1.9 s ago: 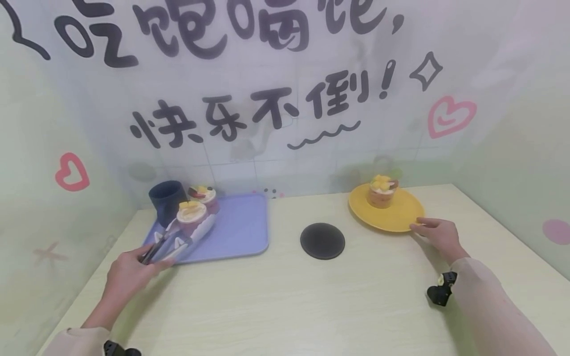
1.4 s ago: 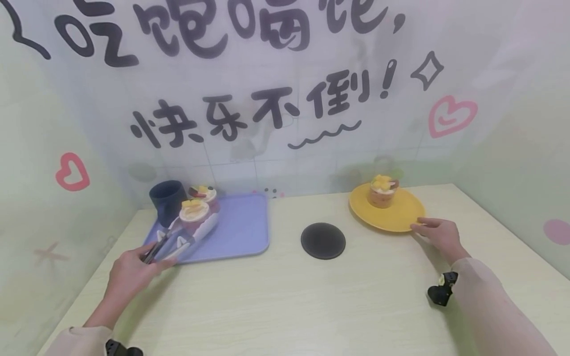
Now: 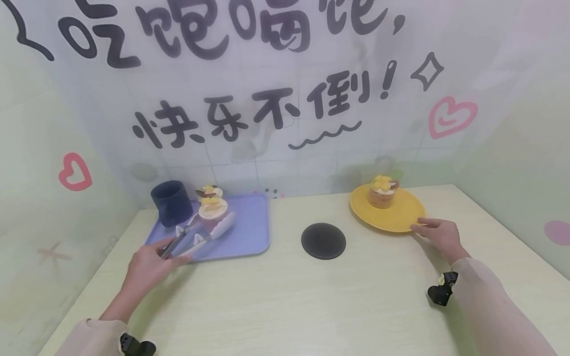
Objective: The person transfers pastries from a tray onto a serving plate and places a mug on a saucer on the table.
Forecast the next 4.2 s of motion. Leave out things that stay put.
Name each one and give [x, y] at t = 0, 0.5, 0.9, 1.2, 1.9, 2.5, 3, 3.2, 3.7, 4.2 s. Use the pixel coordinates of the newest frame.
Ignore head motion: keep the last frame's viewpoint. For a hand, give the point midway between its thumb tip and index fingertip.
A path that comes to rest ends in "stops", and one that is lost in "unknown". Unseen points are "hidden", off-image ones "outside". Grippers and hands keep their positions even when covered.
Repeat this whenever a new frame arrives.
tongs with white tips: [196, 238] [204, 235] [208, 234] [210, 233] [217, 233] [224, 231] [228, 232] [230, 230] [233, 230] [235, 229]
pink cupcake with cream and yellow topping: [213, 213] [222, 211] [225, 210] [227, 210] [234, 209] [241, 208] [244, 208] [246, 208] [249, 207] [251, 207]
left hand: [175, 245] [185, 243] [188, 242] [190, 241] [198, 240] [204, 238] [208, 238] [210, 237] [214, 237] [215, 237]

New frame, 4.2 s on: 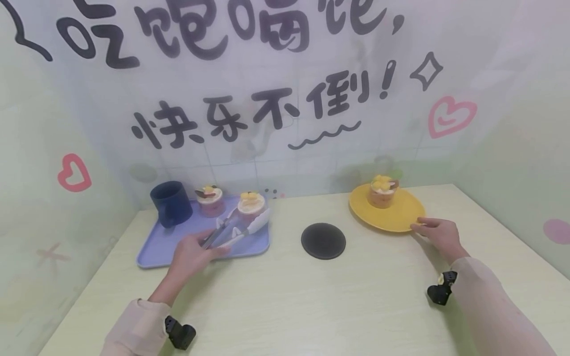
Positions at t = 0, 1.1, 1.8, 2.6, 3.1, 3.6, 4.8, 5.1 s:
tongs with white tips: [235, 229] [250, 227] [256, 226] [266, 225] [274, 224] [282, 224] [295, 224] [299, 223]
pink cupcake with cream and yellow topping: [251, 207] [266, 206] [272, 204] [281, 204] [290, 205] [297, 205] [309, 205] [313, 206]
left hand: [215, 237] [231, 234] [237, 232] [247, 232] [254, 232] [261, 231] [273, 231] [278, 233]

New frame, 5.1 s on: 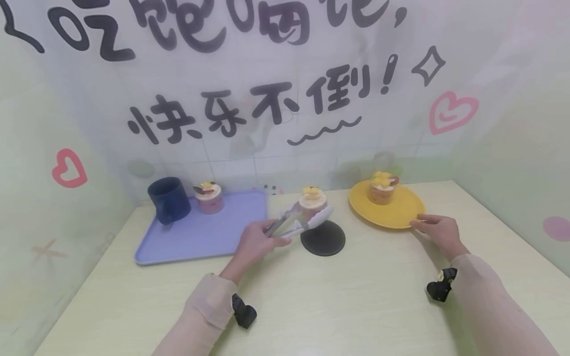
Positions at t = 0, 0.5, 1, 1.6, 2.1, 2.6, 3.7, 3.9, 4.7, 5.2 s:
tongs with white tips: [298, 221] [307, 221] [316, 222] [328, 222] [337, 222] hidden [357, 218] [359, 219] [366, 217] [370, 216]
pink cupcake with cream and yellow topping: [313, 203] [321, 204] [331, 204] [343, 204] [352, 205] hidden [372, 202] [374, 202] [382, 201] [385, 200]
left hand: [277, 230] [287, 230] [296, 231] [308, 230] [317, 231] unknown

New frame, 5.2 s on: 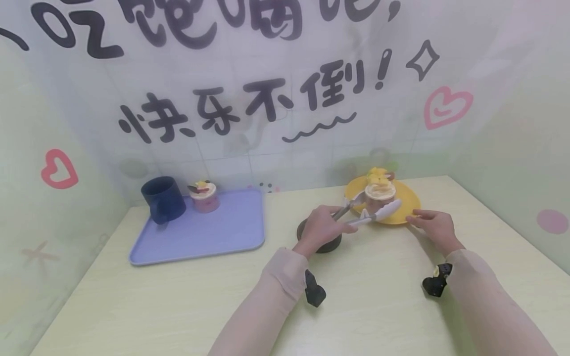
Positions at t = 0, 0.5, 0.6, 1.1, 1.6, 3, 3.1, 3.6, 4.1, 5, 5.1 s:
tongs with white tips: [366, 213] [372, 212] [373, 212] [377, 213] [380, 215] [384, 212] [385, 212] [387, 212] stops
pink cupcake with cream and yellow topping: [380, 197] [387, 197] [388, 198] [391, 199] [394, 200] [396, 198] stops
left hand: [345, 223] [351, 224] [352, 224] [355, 228] [358, 228] [365, 225] [365, 225] [369, 224] stops

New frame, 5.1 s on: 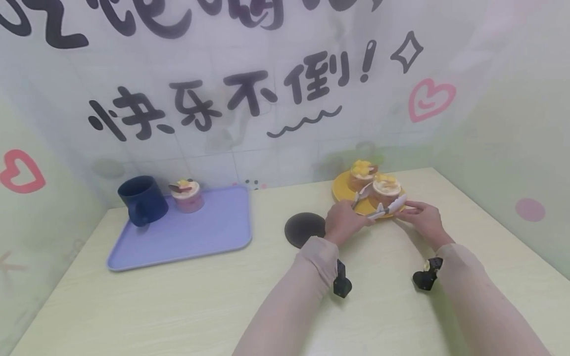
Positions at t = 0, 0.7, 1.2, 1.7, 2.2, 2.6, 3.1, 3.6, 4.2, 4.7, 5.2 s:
tongs with white tips: [377, 207] [376, 208] [367, 210] [362, 210] [350, 211] [344, 210] [331, 209] [316, 210] [298, 212] [281, 212] [267, 213]
left hand: [358, 216] [355, 217] [347, 223] [340, 225] [327, 228] [321, 227] [308, 226] [295, 223] [277, 226] [261, 228] [246, 224]

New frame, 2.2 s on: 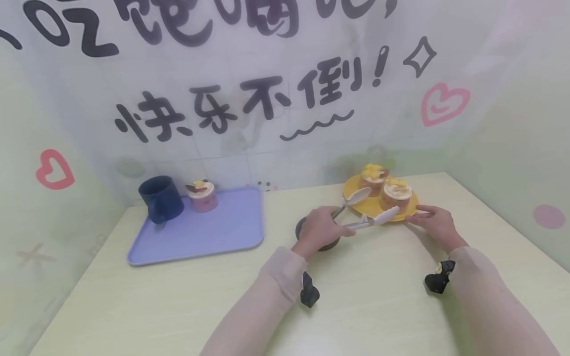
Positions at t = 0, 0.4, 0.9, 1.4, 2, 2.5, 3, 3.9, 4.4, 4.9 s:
tongs with white tips: [362, 213] [355, 211] [342, 210] [327, 211] [309, 213] [293, 212] [279, 213] [261, 218] [251, 219] [237, 221]
left hand: [338, 229] [333, 228] [319, 227] [306, 224] [289, 226] [274, 227] [259, 224] [241, 227] [231, 230] [217, 229]

